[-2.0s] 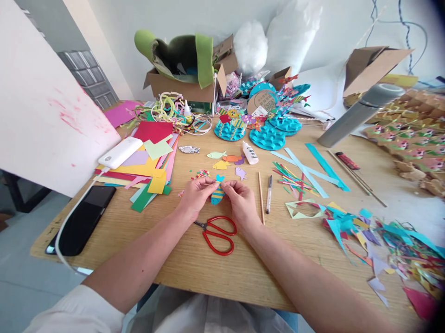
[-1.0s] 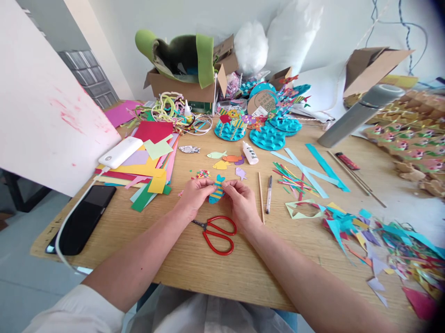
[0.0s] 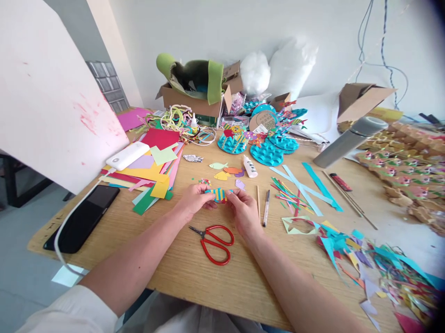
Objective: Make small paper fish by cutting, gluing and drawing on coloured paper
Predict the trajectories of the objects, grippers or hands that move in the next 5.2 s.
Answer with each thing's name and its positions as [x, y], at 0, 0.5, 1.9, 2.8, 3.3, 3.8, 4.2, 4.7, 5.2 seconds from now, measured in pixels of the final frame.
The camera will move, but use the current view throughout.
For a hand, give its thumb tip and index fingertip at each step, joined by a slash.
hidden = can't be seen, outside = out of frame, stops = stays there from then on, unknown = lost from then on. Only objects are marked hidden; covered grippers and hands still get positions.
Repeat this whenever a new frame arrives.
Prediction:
right hand: [225, 190]/[228, 196] [227, 189]/[229, 199] [231, 187]/[230, 200] [225, 192]/[226, 200] [222, 195]/[225, 200] [226, 191]/[227, 202] [221, 195]/[224, 201] stops

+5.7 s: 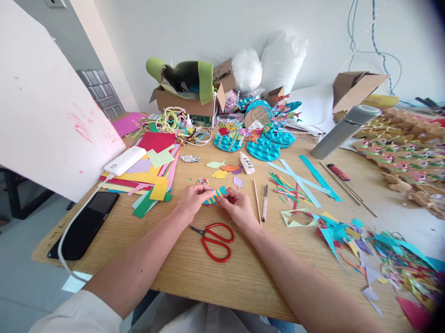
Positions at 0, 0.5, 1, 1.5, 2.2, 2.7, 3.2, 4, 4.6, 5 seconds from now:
blue paper fish with yellow stripes: [216, 195] [215, 196] [218, 193] [217, 199] [217, 198] [219, 193] [221, 191] [215, 183] [216, 188] [229, 217]
left hand: [219, 192]/[217, 194] [219, 192]/[216, 195] [217, 192]/[215, 195] [219, 197]/[219, 201] [220, 197]/[218, 199] [219, 192]/[217, 195] [219, 194]/[217, 196] [215, 190]/[213, 189] [212, 192]/[211, 190] [219, 215]/[218, 215]
right hand: [215, 197]/[221, 201] [214, 197]/[219, 201] [219, 192]/[223, 200] [218, 194]/[221, 197] [220, 192]/[222, 198] [218, 193]/[224, 199] [221, 191]/[224, 196] [232, 185]/[231, 200] [238, 184]/[234, 187] [221, 190]/[222, 197]

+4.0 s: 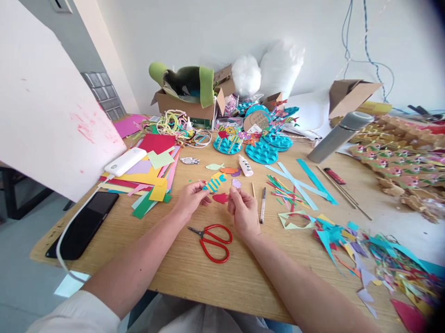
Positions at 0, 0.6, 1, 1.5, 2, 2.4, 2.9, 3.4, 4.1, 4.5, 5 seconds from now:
blue paper fish with yellow stripes: [214, 184] [216, 189] [228, 218] [222, 207] [221, 208] [217, 201] [217, 193] stops
left hand: [214, 191]/[212, 191] [212, 193]/[210, 192] [218, 216]/[217, 216] [214, 207]/[215, 208] [215, 208]/[215, 208] [212, 204]/[212, 203] [212, 198]/[219, 197] [214, 198]/[215, 198] stops
right hand: [231, 186]/[230, 201] [236, 186]/[233, 188] [220, 192]/[221, 198] [217, 198]/[216, 202] [223, 204]/[216, 205] [219, 209]/[216, 209] [230, 194]/[218, 194] [303, 177]/[299, 178] [293, 190]/[286, 190] [298, 192]/[282, 187] [307, 195]/[290, 191]

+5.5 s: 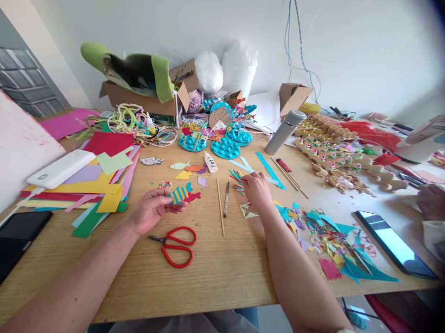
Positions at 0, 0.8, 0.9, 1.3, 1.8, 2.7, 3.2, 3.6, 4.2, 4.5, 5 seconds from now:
thin red paper strip: hidden hidden hidden hidden [198, 195] [187, 207] [186, 211] [187, 213] [187, 217] stops
left hand: [173, 200]/[174, 197] [173, 199]/[173, 199] [172, 199]/[173, 198] [173, 198]/[173, 198] [177, 195]/[177, 195] stops
right hand: [244, 180]/[240, 183] [238, 176]/[235, 179] [238, 176]/[235, 179] [241, 165]/[239, 168] [197, 180]/[200, 183] [180, 200]/[190, 197] stops

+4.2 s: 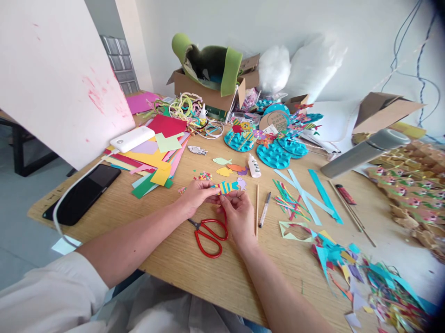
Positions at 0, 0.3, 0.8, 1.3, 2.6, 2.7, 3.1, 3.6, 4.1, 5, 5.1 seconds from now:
thin red paper strip: [225, 213] [225, 213] [224, 212] [224, 211] [224, 205] stops
left hand: [226, 190]/[222, 191] [225, 190]/[222, 191] [225, 189]/[221, 191] [225, 189]/[221, 191] [223, 187]/[221, 188] [222, 186]/[220, 186] stops
right hand: [220, 195]/[230, 195] [220, 195]/[229, 195] [220, 195]/[230, 196] [220, 196]/[229, 196] [233, 188]/[229, 195] [240, 183]/[236, 190] [302, 182]/[298, 183] [295, 195]/[290, 196] [285, 192]/[287, 196] [293, 205]/[291, 205] [292, 208]/[288, 207]

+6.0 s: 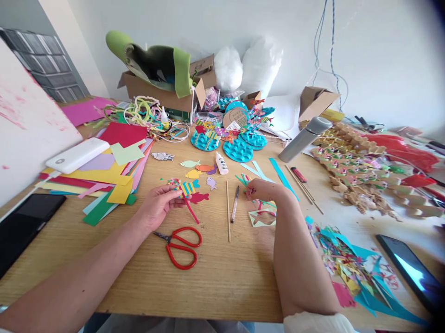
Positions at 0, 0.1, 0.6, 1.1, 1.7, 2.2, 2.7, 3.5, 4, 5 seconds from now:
thin pinkish-red paper strip: hidden hidden hidden hidden hidden hidden [261, 183] [199, 195] [202, 205] [192, 203]
left hand: [185, 192]/[186, 191] [185, 192]/[186, 191] [185, 193]/[186, 191] [184, 193]/[186, 191] [184, 193]/[186, 191] [184, 193]/[185, 191] [186, 194]/[187, 193] [179, 191]/[177, 189] [181, 192]/[181, 190] [183, 188]/[185, 188]
right hand: [251, 199]/[250, 201] [250, 198]/[251, 200] [255, 200]/[251, 201] [249, 191]/[250, 192] [244, 197]/[243, 198] [247, 189]/[245, 192] [260, 170]/[262, 172] [190, 186]/[196, 185] [193, 196]/[195, 187] [181, 194]/[187, 201]

